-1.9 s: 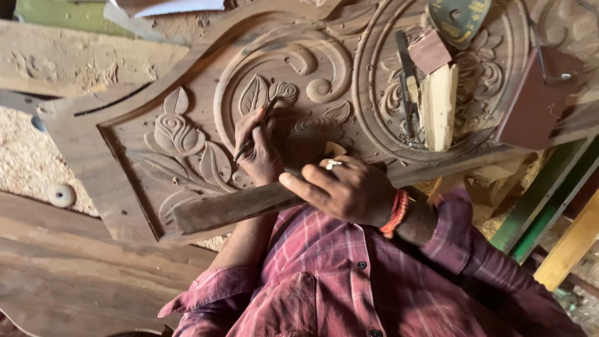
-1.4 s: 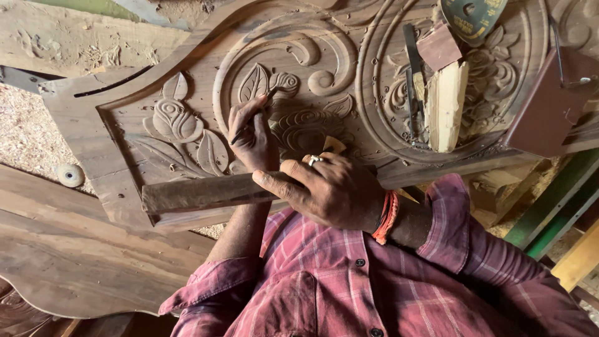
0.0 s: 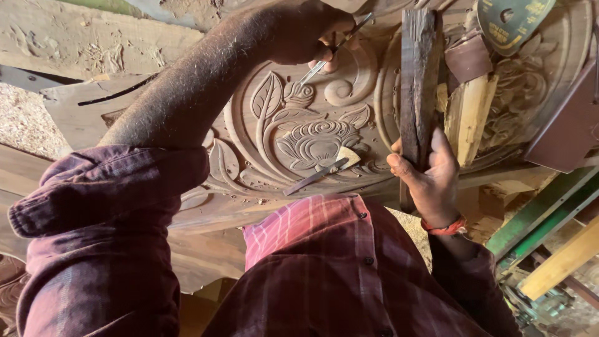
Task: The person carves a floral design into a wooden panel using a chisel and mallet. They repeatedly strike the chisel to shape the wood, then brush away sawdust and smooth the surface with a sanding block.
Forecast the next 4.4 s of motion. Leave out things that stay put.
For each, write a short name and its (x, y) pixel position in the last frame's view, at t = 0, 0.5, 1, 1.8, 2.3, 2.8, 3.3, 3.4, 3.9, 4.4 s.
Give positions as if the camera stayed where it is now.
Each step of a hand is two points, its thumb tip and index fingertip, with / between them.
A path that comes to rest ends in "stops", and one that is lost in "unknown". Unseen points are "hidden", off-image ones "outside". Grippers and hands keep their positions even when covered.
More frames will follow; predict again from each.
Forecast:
dark wooden stick mallet: (417, 108) (435, 80) (431, 64) (400, 47) (437, 40) (404, 40) (418, 30) (392, 31) (421, 18) (396, 24)
narrow steel chisel: (335, 49) (334, 49) (331, 50) (329, 48) (327, 37) (324, 26) (318, 20) (318, 20) (316, 17) (319, 24)
left hand: (334, 56)/(349, 34) (331, 59)/(345, 39) (328, 63)/(339, 43) (325, 48)/(341, 31) (318, 39)/(325, 32) (310, 40)/(316, 28) (304, 36)/(311, 25) (300, 35)/(303, 20) (302, 37)/(307, 26) (303, 42)/(309, 23)
right hand: (391, 155)/(406, 139) (400, 131)/(421, 103) (405, 99)/(420, 76) (397, 100)/(425, 42) (418, 71)/(462, 8) (397, 84)/(418, 9) (403, 49)/outside (400, 76)/outside (411, 56)/outside (402, 61)/outside

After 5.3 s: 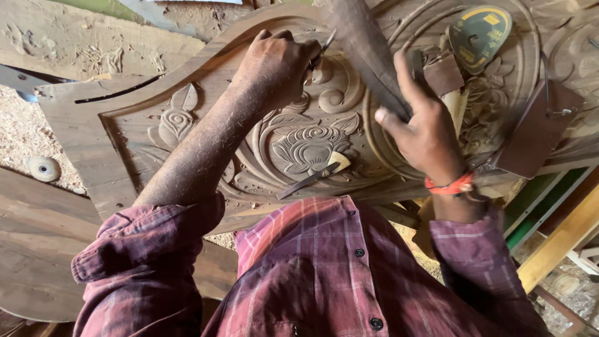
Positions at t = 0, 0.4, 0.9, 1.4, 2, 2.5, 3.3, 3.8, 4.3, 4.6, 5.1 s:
dark wooden stick mallet: (376, 70) (381, 78) (371, 83) (377, 105) (383, 114) (357, 81) (264, 102) (243, 110) (275, 92) (277, 86) (282, 82)
narrow steel chisel: (318, 58) (322, 63) (323, 68) (291, 74) (244, 83) (246, 108) hidden hidden hidden hidden hidden
left hand: (302, 80)/(310, 60) (303, 74)/(313, 64) (307, 68)/(312, 68) (310, 78)/(325, 75) (239, 78)/(233, 74) (247, 101)/(254, 93) (259, 92)/(247, 83) (256, 88)/(252, 77) (262, 84)/(251, 71) (261, 78)/(256, 70) (262, 70)/(253, 57)
right hand: (380, 110)/(400, 47) (380, 124)/(404, 67) (371, 138)/(398, 85) (366, 154)/(392, 113) (371, 154)/(396, 113) (350, 135)/(377, 68) (266, 104)/(223, 95) (259, 98)/(210, 99) (279, 93)/(230, 83) (284, 83)/(234, 75) (299, 79)/(233, 69)

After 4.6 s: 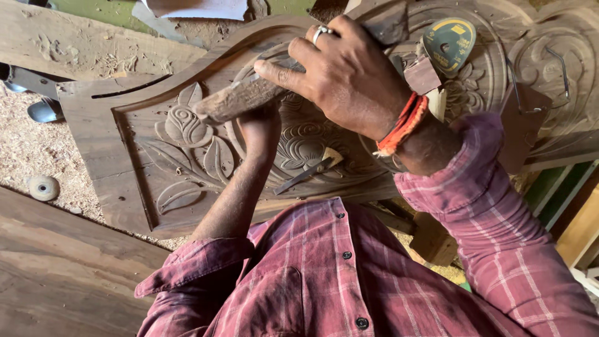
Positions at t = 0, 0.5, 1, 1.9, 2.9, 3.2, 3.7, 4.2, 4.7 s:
dark wooden stick mallet: (295, 71) (300, 64) (299, 60) (389, 116) (382, 152) (382, 153) (394, 148) (402, 147) (386, 145)
narrow steel chisel: hidden hidden hidden (236, 114) (198, 194) (206, 198) (253, 188) (296, 179) (279, 176)
narrow steel chisel: (303, 176) (303, 176) (303, 176) (303, 176) (303, 176) (303, 176) (330, 169) (291, 165) (260, 142)
left hand: (273, 96)/(268, 90) (274, 87)/(268, 77) (279, 79)/(275, 75) (241, 101)/(249, 95) (216, 179)/(200, 158) (220, 183)/(210, 162) (321, 173)/(310, 172) (283, 172)/(272, 175) (270, 140)/(262, 135)
right hand: (300, 69)/(262, 62) (312, 63)/(264, 52) (335, 55)/(284, 37) (381, 154)/(404, 122) (378, 183)/(407, 159) (379, 184)/(409, 159) (391, 178)/(415, 149) (399, 178)/(423, 149) (385, 179)/(409, 150)

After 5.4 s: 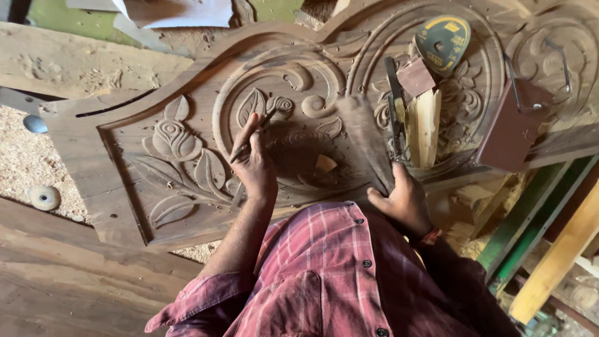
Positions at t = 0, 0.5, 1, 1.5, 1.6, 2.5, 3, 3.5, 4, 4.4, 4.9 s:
dark wooden stick mallet: (371, 150) (261, 195) (256, 186) (253, 187) (248, 198) (263, 167) (235, 155) (260, 130) (236, 148) (248, 142) (259, 128)
left hand: (257, 133)/(254, 117) (258, 131)/(257, 120) (254, 130)/(255, 117) (246, 129)/(246, 114) (249, 130)/(248, 115) (253, 136)/(249, 116) (256, 134)/(250, 131) (255, 130)/(243, 127) (252, 132)/(241, 131) (254, 127)/(249, 123) (253, 122)/(241, 114)
right hand: (369, 191)/(388, 166) (299, 189)/(278, 171) (280, 200)/(240, 187) (264, 189)/(228, 179) (267, 198)/(231, 190) (294, 153)/(257, 147) (246, 144)/(217, 142) (254, 136)/(249, 132) (245, 142)/(225, 140) (250, 143)/(229, 146) (261, 133)/(245, 129)

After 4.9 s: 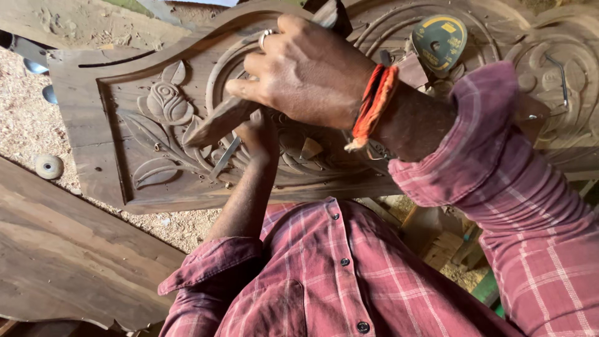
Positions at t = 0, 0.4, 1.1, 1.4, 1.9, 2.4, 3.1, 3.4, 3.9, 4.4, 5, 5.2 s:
dark wooden stick mallet: (262, 84) (256, 87) (249, 87) (259, 78) (258, 72) (294, 69) (360, 136) (358, 138) (368, 120) (360, 66) (353, 60) (382, 62)
narrow steel chisel: hidden hidden hidden hidden hidden (239, 69) (288, 39) (316, 55) (317, 63) (314, 62) (316, 57) (315, 56)
left hand: (259, 98)/(248, 89) (259, 97)/(244, 88) (260, 85)/(250, 72) (263, 80)/(261, 70) (264, 72)/(258, 59) (257, 62)/(266, 57) (286, 50)/(296, 12) (314, 56)/(334, 41) (310, 57)/(334, 53) (308, 65)/(334, 56) (294, 57)/(320, 55) (297, 60)/(315, 55)
right hand: (263, 89)/(248, 83) (260, 88)/(234, 79) (272, 92)/(233, 65) (286, 75)/(239, 57) (293, 80)/(239, 50) (326, 108)/(324, 45) (356, 174)/(364, 152) (350, 174)/(359, 155) (353, 160)/(357, 148) (343, 103)/(354, 99) (343, 100)/(356, 88) (362, 82)/(373, 73)

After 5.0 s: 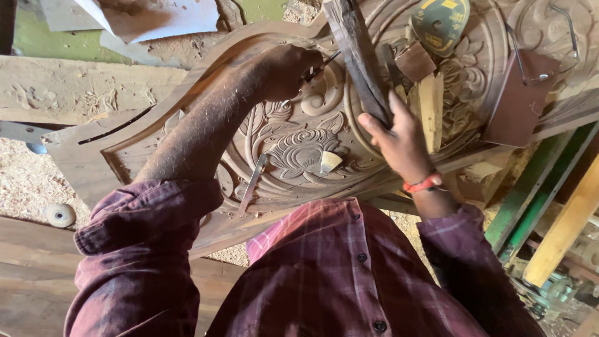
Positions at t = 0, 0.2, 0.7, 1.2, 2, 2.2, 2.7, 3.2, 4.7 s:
dark wooden stick mallet: (360, 70) (397, 69) (358, 57) (389, 62) (351, 50) (385, 56) (354, 54) (388, 75) (370, 98)
narrow steel chisel: (316, 71) (313, 68) (310, 63) (306, 59) (301, 62) (301, 57) (304, 68) (309, 70) (315, 84)
left hand: (293, 79)/(319, 67) (295, 78)/(312, 66) (297, 74)/(307, 66) (293, 78)/(302, 65) (291, 76)/(298, 63) (288, 77)/(299, 64) (293, 75)/(303, 72) (297, 74)/(305, 69) (304, 86)/(321, 80)
right hand: (362, 117)/(370, 97) (381, 99)/(387, 80) (363, 105)/(382, 55) (377, 78)/(398, 27) (360, 99)/(373, 40) (376, 74)/(403, 18) (361, 106)/(378, 49) (380, 96)/(416, 47) (364, 136)/(386, 96)

